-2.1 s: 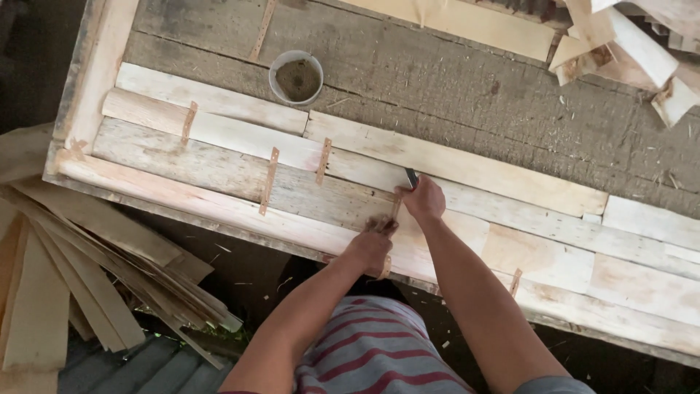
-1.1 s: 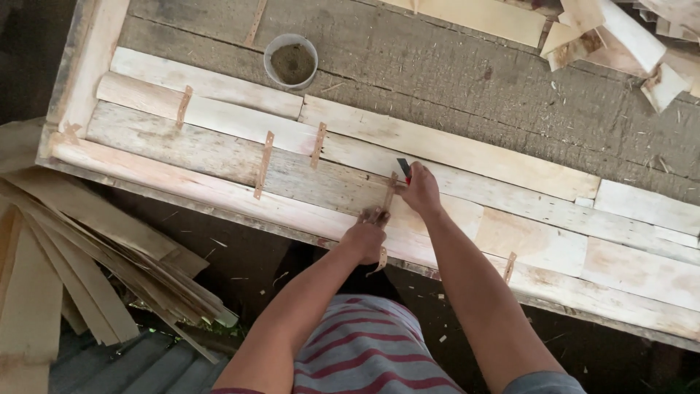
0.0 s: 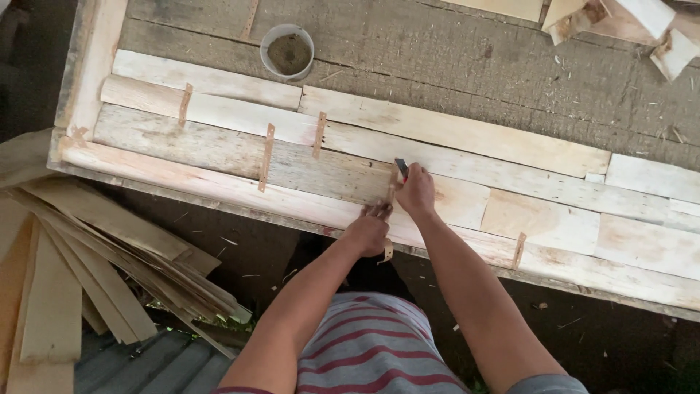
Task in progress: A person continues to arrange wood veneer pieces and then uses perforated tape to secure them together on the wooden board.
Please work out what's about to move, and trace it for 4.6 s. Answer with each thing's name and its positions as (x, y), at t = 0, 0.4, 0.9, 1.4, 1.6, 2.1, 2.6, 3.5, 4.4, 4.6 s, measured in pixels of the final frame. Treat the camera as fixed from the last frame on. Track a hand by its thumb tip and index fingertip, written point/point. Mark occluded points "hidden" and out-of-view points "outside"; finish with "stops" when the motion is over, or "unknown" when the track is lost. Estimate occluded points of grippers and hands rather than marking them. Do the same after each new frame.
red utility knife: (404, 171) (401, 180) (397, 193) (400, 230) (392, 234) (379, 210) (359, 162) (406, 209) (528, 251) (525, 250)
clear plastic cup with brown sponge: (287, 51) (287, 51) (287, 51) (287, 51) (287, 51) (287, 51) (287, 51) (394, 70) (478, 119) (478, 119)
brown perforated tape strip: (388, 252) (388, 252) (385, 254) (375, 213) (367, 203) (356, 181) (373, 183) (404, 186) (527, 224) (524, 225)
left hand: (388, 239)/(386, 231) (389, 243)/(386, 235) (390, 245)/(383, 241) (363, 197)/(365, 188) (358, 187)/(357, 178) (348, 155)/(341, 145) (332, 123)/(317, 94) (382, 91)/(381, 94) (496, 204)/(498, 185) (486, 209)/(492, 187)
right hand: (394, 186)/(407, 178) (393, 192)/(406, 188) (389, 208)/(402, 201) (386, 195)/(385, 199) (370, 206)/(372, 204) (353, 178)/(356, 180) (355, 129)/(357, 134) (413, 175)/(415, 176) (532, 217)/(532, 216) (529, 215)/(527, 215)

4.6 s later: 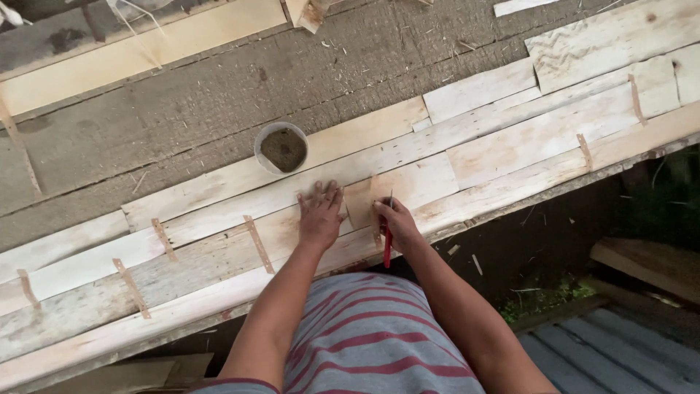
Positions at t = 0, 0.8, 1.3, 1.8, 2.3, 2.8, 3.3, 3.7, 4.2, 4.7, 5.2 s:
red utility knife: (388, 235) (369, 248) (349, 245) (320, 210) (321, 202) (322, 203) (327, 200) (332, 202) (331, 201) (335, 205) (357, 243)
brown perforated tape strip: (376, 213) (352, 215) (318, 196) (284, 154) (283, 141) (283, 144) (283, 144) (283, 143) (282, 141) (285, 141) (315, 187)
left hand: (345, 213)/(341, 190) (349, 194)/(345, 194) (310, 167)/(309, 167) (249, 131)/(230, 110) (299, 194)/(293, 152) (300, 192)/(293, 152) (298, 190)/(297, 150) stops
right hand: (374, 204)/(375, 202) (350, 213)/(353, 209) (323, 215)/(325, 215) (296, 179)/(299, 183) (294, 172)/(300, 176) (295, 170)/(301, 180) (299, 164)/(307, 175) (303, 170)/(311, 177) (301, 166)/(309, 174) (304, 171)/(311, 179) (332, 215)/(335, 223)

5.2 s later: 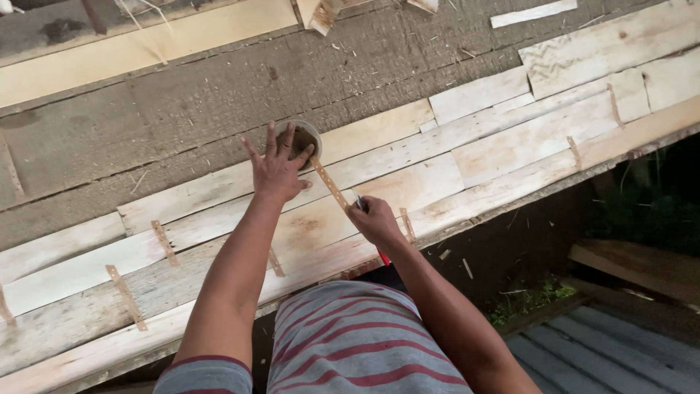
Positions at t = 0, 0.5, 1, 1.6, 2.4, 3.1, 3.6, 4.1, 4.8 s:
red utility knife: (375, 239) (389, 268) (393, 272) (394, 272) (374, 235) (380, 238) (424, 243) (434, 243) (377, 244)
brown perforated tape strip: (330, 184) (357, 205) (361, 217) (361, 216) (356, 210) (360, 216) (358, 210) stops
short brown perforated tape piece: hidden hidden hidden hidden hidden hidden (375, 252) (375, 252) (394, 219)
left hand: (312, 185)/(313, 148) (341, 210)/(344, 178) (361, 231)/(356, 193) (362, 231)/(355, 194) (364, 226)/(353, 191) (367, 239)/(355, 192) (370, 238)/(353, 191) (374, 243)/(354, 191) (369, 227)/(354, 191)
right hand: (350, 211)/(352, 220) (370, 236)/(371, 243) (373, 240)/(373, 246) (375, 241)/(375, 248) (368, 243)/(374, 248) (368, 250)/(379, 249) (381, 239)/(379, 235) (389, 240)/(390, 237) (374, 257)/(383, 252)

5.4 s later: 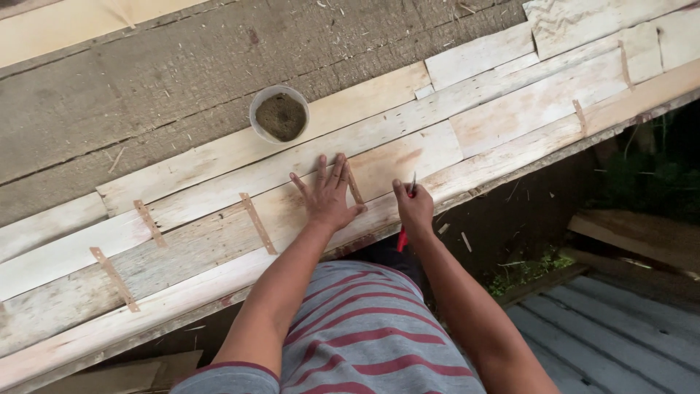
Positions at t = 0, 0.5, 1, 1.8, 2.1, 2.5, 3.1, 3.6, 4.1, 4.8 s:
red utility knife: (406, 222) (366, 175) (364, 165) (359, 147) (358, 147) (364, 171) (373, 197) (373, 198) (371, 196) (445, 203)
short brown perforated tape piece: (408, 160) (415, 140) stops
left hand: (365, 208)/(346, 163) (360, 203)/(343, 160) (359, 206)/(333, 154) (358, 205)/(331, 153) (360, 207)/(334, 154) (358, 212)/(339, 155) (358, 218)/(340, 156) (363, 215)/(346, 163) (358, 211)/(339, 160) (386, 193)/(377, 157)
right hand: (395, 183)/(399, 193) (347, 186)/(367, 184) (348, 177)/(366, 175) (347, 157)/(362, 159) (343, 160)/(362, 159) (357, 185)/(369, 181) (364, 212)/(378, 203) (367, 212)/(378, 203) (366, 214)/(377, 203) (430, 169)/(440, 168)

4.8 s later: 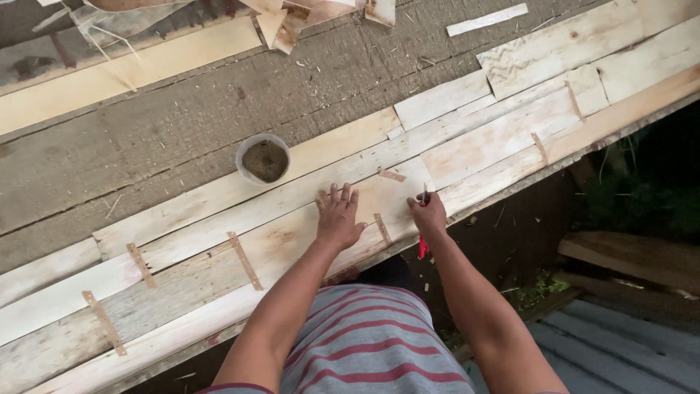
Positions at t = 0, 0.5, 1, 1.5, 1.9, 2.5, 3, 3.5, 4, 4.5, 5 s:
red utility knife: (423, 233) (411, 172) (412, 174) (426, 192) (401, 195) (327, 182) (304, 150) (307, 140) (282, 137) (309, 144) (299, 148)
short brown perforated tape piece: (392, 175) (394, 175) (395, 174) (399, 164) (372, 171) (277, 165) (267, 163) (269, 161) (272, 159) hidden hidden
left hand: (365, 226)/(355, 193) (398, 209)/(388, 179) (404, 205)/(390, 177) (399, 161)/(387, 161) (364, 163)/(365, 163) (257, 166)/(256, 167) (282, 172)/(267, 156) (283, 174)/(266, 161) (260, 163)/(254, 167) (262, 169)/(259, 175) (261, 168)/(262, 180)
right hand: (406, 202)/(417, 200) (402, 182)/(413, 176) (404, 179)/(411, 178) (405, 169)/(406, 165) (378, 172)/(376, 173) (285, 165)/(291, 168) (277, 155)/(285, 150) (284, 146)/(289, 139) (277, 152)/(279, 148) (273, 157)/(280, 147) (263, 159)/(273, 145)

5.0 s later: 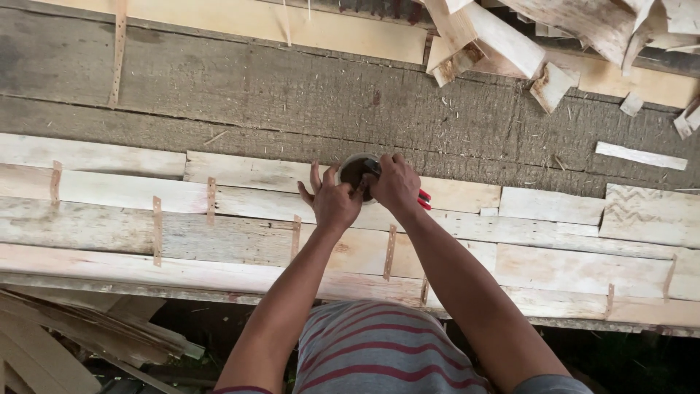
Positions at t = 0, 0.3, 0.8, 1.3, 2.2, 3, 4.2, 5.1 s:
red utility knife: (405, 188) (400, 190) (419, 222) (475, 269) (489, 257) (489, 252) (494, 266) (526, 221)
short brown perforated tape piece: hidden hidden (380, 196) (454, 230) (508, 219) (508, 214) (518, 215) (513, 210)
left hand: (363, 189)/(355, 196) (365, 187)/(355, 199) (365, 205)/(363, 207) (440, 227)/(434, 225) (483, 220)/(496, 202) (487, 216)/(504, 205) (504, 241)/(513, 214) (488, 217)/(502, 193)
right hand: (368, 179)/(383, 171) (362, 187)/(381, 169) (397, 189)/(395, 187) (466, 233)/(466, 234) (513, 230)/(510, 230) (510, 223)/(507, 222) (505, 234)/(500, 233) (514, 221)/(521, 226)

